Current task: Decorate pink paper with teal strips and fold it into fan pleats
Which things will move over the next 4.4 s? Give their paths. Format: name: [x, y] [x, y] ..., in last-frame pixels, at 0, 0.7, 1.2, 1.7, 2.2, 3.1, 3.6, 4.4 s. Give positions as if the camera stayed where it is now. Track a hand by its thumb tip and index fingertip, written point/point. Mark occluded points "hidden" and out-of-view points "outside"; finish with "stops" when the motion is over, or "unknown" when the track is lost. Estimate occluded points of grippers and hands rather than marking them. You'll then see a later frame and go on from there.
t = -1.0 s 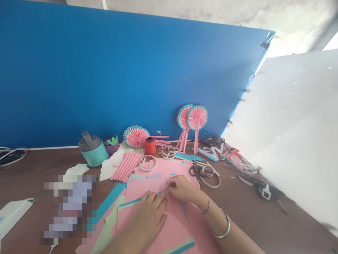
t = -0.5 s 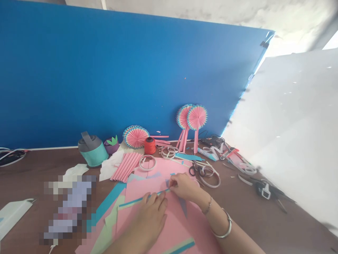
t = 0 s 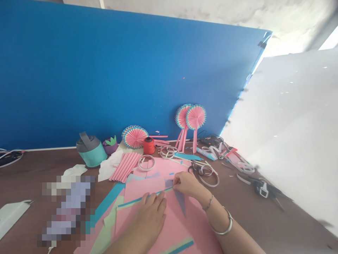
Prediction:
pink paper sheet with teal edge strips: [154, 226] [155, 224] [162, 222] [159, 220] [158, 217] [159, 218] [157, 217] [157, 200]
left hand: [164, 213]/[167, 201] [156, 203]/[160, 194] [157, 196]/[158, 194] [153, 193]/[154, 198] [152, 187]/[152, 191] [153, 189]/[156, 193] [151, 186]/[151, 193] [140, 174]/[142, 176]
right hand: [178, 187]/[176, 188] [177, 191]/[171, 187] [173, 182]/[167, 181] [167, 176]/[167, 183] [191, 165]/[184, 160] [168, 179]/[165, 182] [179, 163]/[177, 168] [185, 163]/[183, 164]

